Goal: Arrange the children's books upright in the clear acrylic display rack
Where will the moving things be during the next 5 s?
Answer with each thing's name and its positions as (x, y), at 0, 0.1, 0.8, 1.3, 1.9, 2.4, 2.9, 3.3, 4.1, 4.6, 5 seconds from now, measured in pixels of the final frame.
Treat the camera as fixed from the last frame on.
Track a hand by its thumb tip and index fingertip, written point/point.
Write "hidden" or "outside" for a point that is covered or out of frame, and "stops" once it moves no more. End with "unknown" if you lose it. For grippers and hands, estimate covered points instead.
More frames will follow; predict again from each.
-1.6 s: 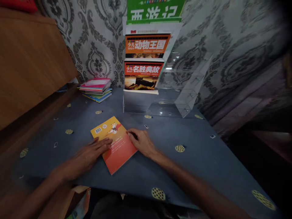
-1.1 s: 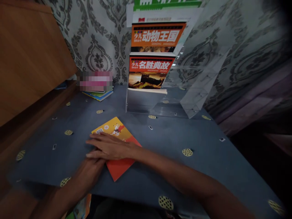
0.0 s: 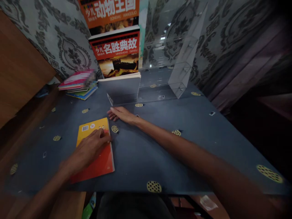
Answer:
left hand: (106, 138)/(110, 140) (105, 134)/(109, 134) (108, 119)/(105, 120) (108, 119)/(105, 121) (108, 119)/(106, 120) (111, 120)/(105, 122) (109, 120)/(108, 117) (107, 120)/(108, 119) (108, 121)/(109, 120) (112, 144)/(110, 136) (103, 130)/(108, 125)
right hand: (109, 108)/(105, 114) (111, 108)/(107, 114) (113, 116)/(108, 118) (109, 118)/(110, 121) (105, 117)/(108, 119) (108, 117)/(109, 119) (109, 117)/(109, 118) (108, 118)/(109, 118) (108, 117)/(104, 118) (109, 117)/(106, 119) (109, 118)/(106, 119)

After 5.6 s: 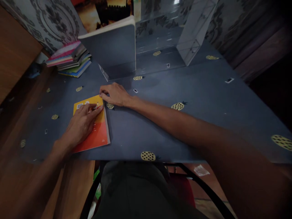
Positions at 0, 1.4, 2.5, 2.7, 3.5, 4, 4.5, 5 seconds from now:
orange and yellow children's book: (90, 122) (89, 123) (87, 124) (87, 124) (82, 127) (88, 125) (81, 126) (87, 126)
left hand: (96, 115)/(104, 108) (100, 143)/(107, 136) (96, 151)/(105, 146) (96, 150)/(104, 146) (93, 136)/(101, 127) (110, 112)/(108, 99) (73, 99)/(82, 95) (71, 113)/(78, 108)
right hand: (101, 94)/(99, 95) (108, 140)/(104, 134) (109, 147)/(106, 144) (108, 145)/(108, 143) (107, 155)/(100, 151) (109, 155)/(104, 152) (77, 144)/(74, 142) (72, 141)/(73, 118)

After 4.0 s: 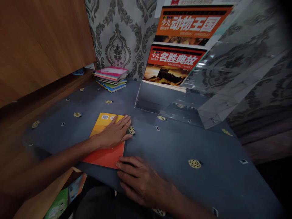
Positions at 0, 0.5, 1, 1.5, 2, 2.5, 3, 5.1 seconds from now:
orange and yellow children's book: (108, 139) (105, 138) (105, 138) (107, 140) (108, 138) (106, 139) (110, 137) (118, 141)
left hand: (131, 136)/(132, 123) (112, 112)/(116, 110) (101, 121)/(104, 117) (104, 126)/(103, 118) (100, 120)/(95, 109) (99, 114)/(97, 111) (113, 124)/(109, 118) (105, 129)/(106, 124)
right hand: (120, 183)/(116, 177) (95, 155)/(91, 150) (86, 146)/(97, 124) (104, 140)/(117, 123) (105, 139)/(117, 123) (102, 140)/(118, 123) (103, 139)/(119, 122) (134, 136)/(130, 129)

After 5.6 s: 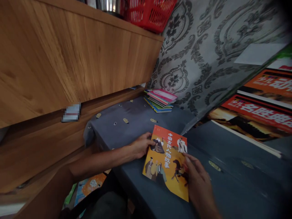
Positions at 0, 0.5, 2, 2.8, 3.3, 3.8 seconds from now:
orange and yellow children's book: (167, 159) (170, 159) (205, 162) (274, 129) (257, 131) (251, 133)
left hand: (157, 145)/(156, 137) (167, 128)/(170, 138) (208, 147)/(201, 141) (265, 121)/(267, 109) (244, 122)/(244, 114) (235, 123)/(238, 119)
right hand: (184, 156)/(182, 155) (187, 149)/(182, 150) (246, 164)/(226, 161) outside outside/(287, 131) outside/(277, 135)

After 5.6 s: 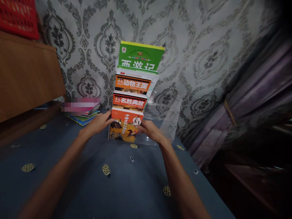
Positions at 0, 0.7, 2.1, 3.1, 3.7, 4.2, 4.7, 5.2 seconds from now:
left hand: (115, 119)/(115, 116) (115, 120)/(116, 118) (115, 121)/(112, 120) (116, 118)/(114, 111) (116, 118)/(113, 114) (115, 120)/(113, 107) stops
right hand: (134, 126)/(135, 129) (134, 125)/(135, 127) (136, 125)/(135, 124) (133, 125)/(137, 130) (129, 117)/(135, 121) (133, 117)/(138, 123) (132, 118)/(135, 125) (135, 121)/(138, 123)

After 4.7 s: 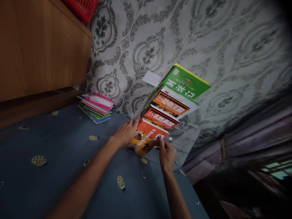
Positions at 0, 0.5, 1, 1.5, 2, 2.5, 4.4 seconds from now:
left hand: (140, 131)/(142, 117) (139, 132)/(140, 116) (139, 137)/(139, 116) (126, 116)/(125, 114) (112, 112)/(109, 106) (110, 108)/(105, 110) (95, 110)/(98, 108)
right hand: (161, 136)/(155, 142) (161, 140)/(158, 140) (163, 144)/(158, 142) (153, 160)/(151, 160) (139, 167)/(136, 169) (139, 166)/(136, 170) (140, 175)/(134, 184)

